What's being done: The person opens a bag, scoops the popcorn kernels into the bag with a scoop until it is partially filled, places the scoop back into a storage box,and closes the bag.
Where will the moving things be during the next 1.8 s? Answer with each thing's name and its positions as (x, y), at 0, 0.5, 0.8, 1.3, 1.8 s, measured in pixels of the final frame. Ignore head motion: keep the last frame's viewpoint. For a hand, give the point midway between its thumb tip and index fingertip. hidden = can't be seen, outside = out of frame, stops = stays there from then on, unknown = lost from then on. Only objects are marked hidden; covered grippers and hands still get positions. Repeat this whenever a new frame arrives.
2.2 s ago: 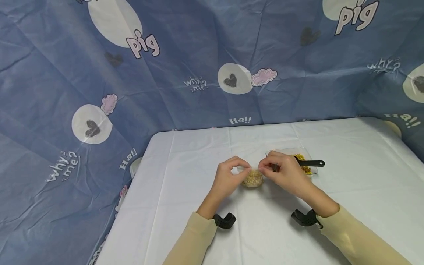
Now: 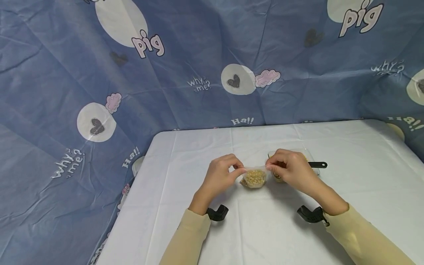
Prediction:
small clear plastic bag of popcorn kernels: (254, 177) (253, 178) (239, 175) (232, 174) (235, 175)
left hand: (241, 171) (236, 170) (229, 163) (228, 162) (235, 165)
right hand: (262, 168) (264, 166) (269, 159) (265, 163) (259, 170)

